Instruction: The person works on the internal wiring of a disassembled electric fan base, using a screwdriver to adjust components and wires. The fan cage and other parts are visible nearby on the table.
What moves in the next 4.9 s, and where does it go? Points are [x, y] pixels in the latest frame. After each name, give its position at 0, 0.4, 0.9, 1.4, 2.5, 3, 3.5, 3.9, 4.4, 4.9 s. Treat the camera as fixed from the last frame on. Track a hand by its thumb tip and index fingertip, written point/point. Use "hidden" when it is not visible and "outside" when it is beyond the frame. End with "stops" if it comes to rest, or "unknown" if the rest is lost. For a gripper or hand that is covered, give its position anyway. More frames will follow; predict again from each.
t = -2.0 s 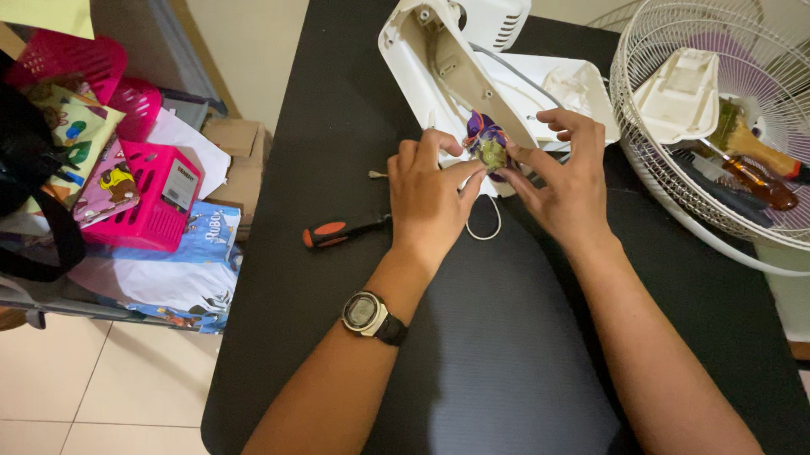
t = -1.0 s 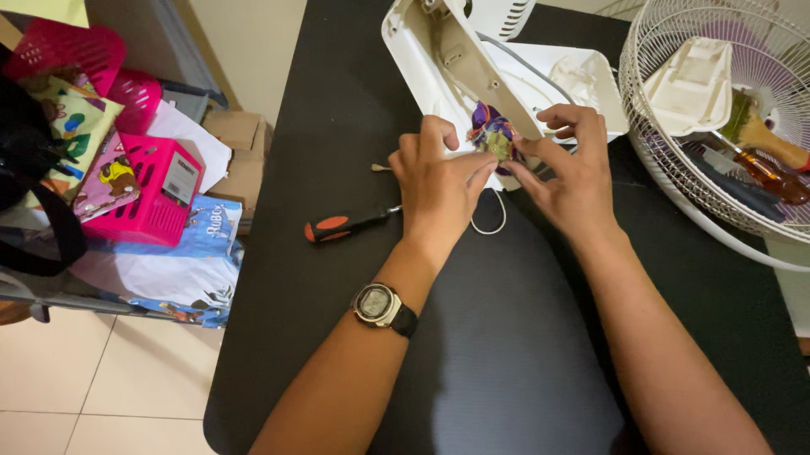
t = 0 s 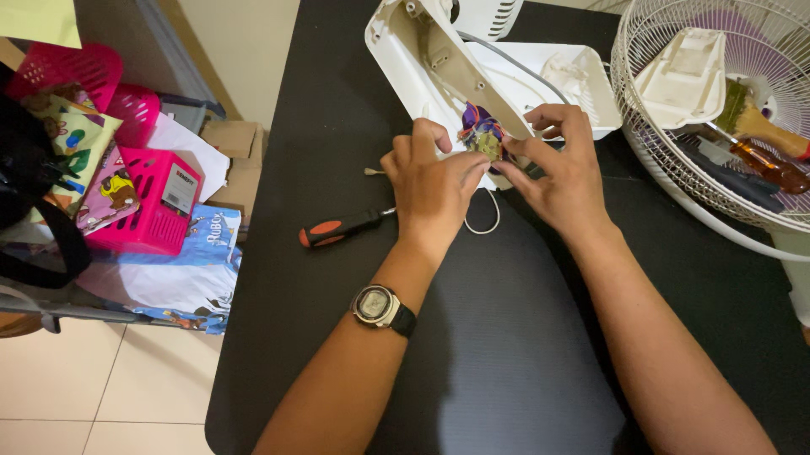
red and black screwdriver: [344, 227] [344, 227] [344, 227] [344, 227] [344, 227] [344, 227] [354, 226] [426, 205] [439, 201] [440, 203]
left hand: [484, 168]/[484, 157] [487, 165]/[484, 155] [487, 166]/[484, 159] [487, 164]/[487, 155] [489, 165]/[487, 156] [476, 169]/[476, 161] [404, 216]/[403, 211] [426, 217]/[423, 204] [427, 222]/[435, 196] [423, 232]/[431, 202]
right hand: [496, 168]/[511, 140] [500, 171]/[508, 143] [523, 146]/[525, 111] [531, 156]/[529, 110] [510, 166]/[528, 112] [510, 164]/[524, 111] [508, 167]/[523, 111] stops

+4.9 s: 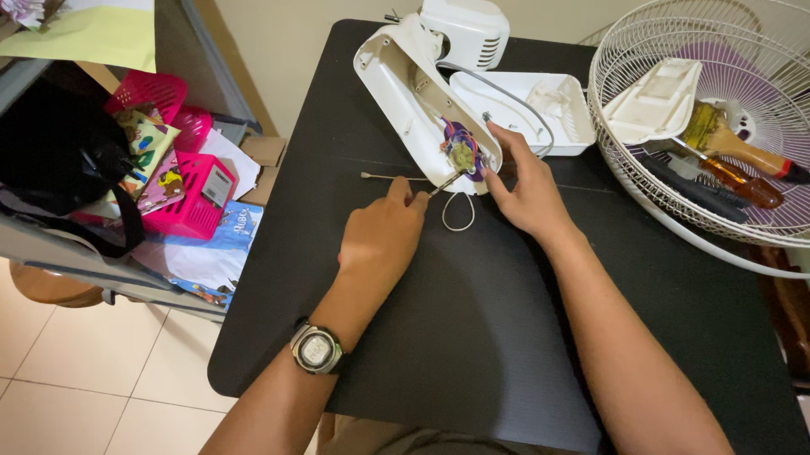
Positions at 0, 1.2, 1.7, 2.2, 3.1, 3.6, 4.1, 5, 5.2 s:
red and black screwdriver: [425, 197] [393, 217] [388, 228] [389, 219] [389, 229] [361, 238] [345, 235] stops
white fan body with wiring: [424, 101] [434, 97] [432, 98] [424, 99] [413, 96] [414, 101] [408, 106] stops
left hand: [409, 220]/[417, 196] [447, 197]/[442, 202] [445, 191]/[442, 190] [453, 196]/[452, 196] [454, 199]/[453, 197] [427, 196]/[425, 190] [412, 199]/[413, 184] stops
right hand: [484, 173]/[491, 124] [492, 176]/[498, 115] [493, 179]/[497, 118] [493, 183]/[491, 119] [472, 182]/[480, 118] [473, 177]/[481, 120] [460, 177]/[464, 124] stops

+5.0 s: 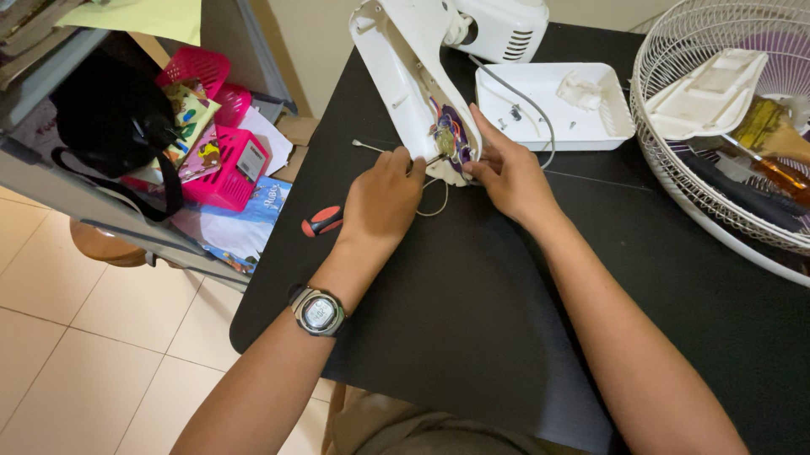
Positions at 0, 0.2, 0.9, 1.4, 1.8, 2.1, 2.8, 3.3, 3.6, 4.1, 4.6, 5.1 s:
red and black screwdriver: [340, 215] [340, 214] [342, 216] [345, 212] [344, 214] [346, 213] [352, 208] [350, 208] [350, 207] [354, 208] [358, 205] [350, 210]
left hand: [408, 184]/[417, 161] [409, 185]/[415, 166] [413, 185]/[415, 167] [417, 180]/[416, 170] [416, 181]/[414, 165] [415, 182]/[413, 173] [416, 176]/[416, 173] [418, 186]/[415, 180] [419, 179]/[416, 176] [421, 181]/[417, 177] [429, 193]/[418, 188] [416, 183]/[414, 174]

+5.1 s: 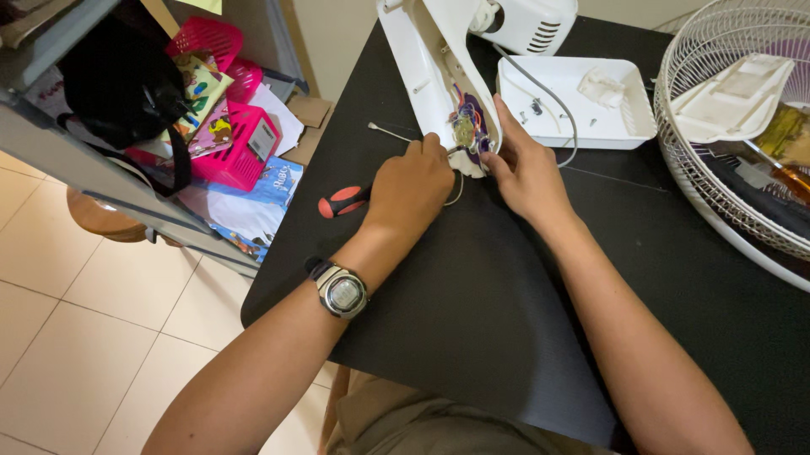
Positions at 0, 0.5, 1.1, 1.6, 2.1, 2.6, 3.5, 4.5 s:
red and black screwdriver: [363, 196] [362, 189] [366, 182] [363, 186] [360, 189] [361, 178] stops
left hand: [433, 171]/[432, 162] [435, 167]/[435, 157] [440, 164]/[435, 164] [435, 168]/[433, 161] [436, 166]/[433, 164] [437, 158]/[437, 159] [446, 162]/[443, 160] [445, 160]/[444, 157]

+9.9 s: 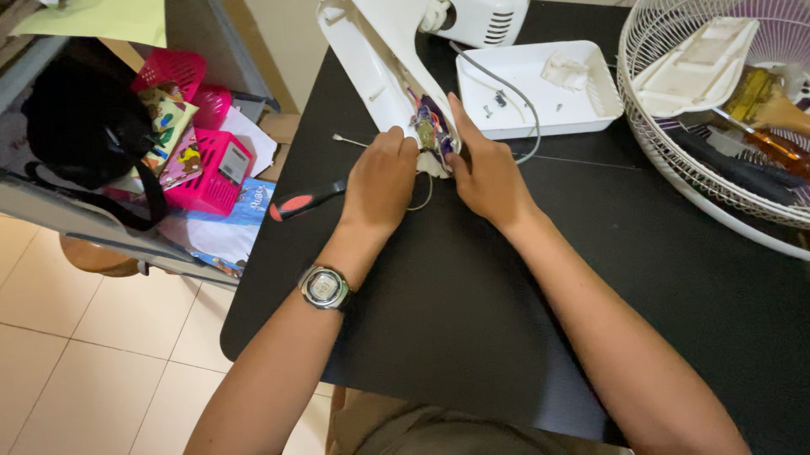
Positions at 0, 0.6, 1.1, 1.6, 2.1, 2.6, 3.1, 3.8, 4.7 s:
left hand: [408, 158]/[408, 156] [416, 159]/[412, 158] [417, 155]/[419, 142] [418, 160]/[427, 140] [416, 159]/[420, 145] [418, 159]/[421, 143] [414, 156]/[415, 142] [428, 166]/[430, 140] [402, 178]/[402, 158]

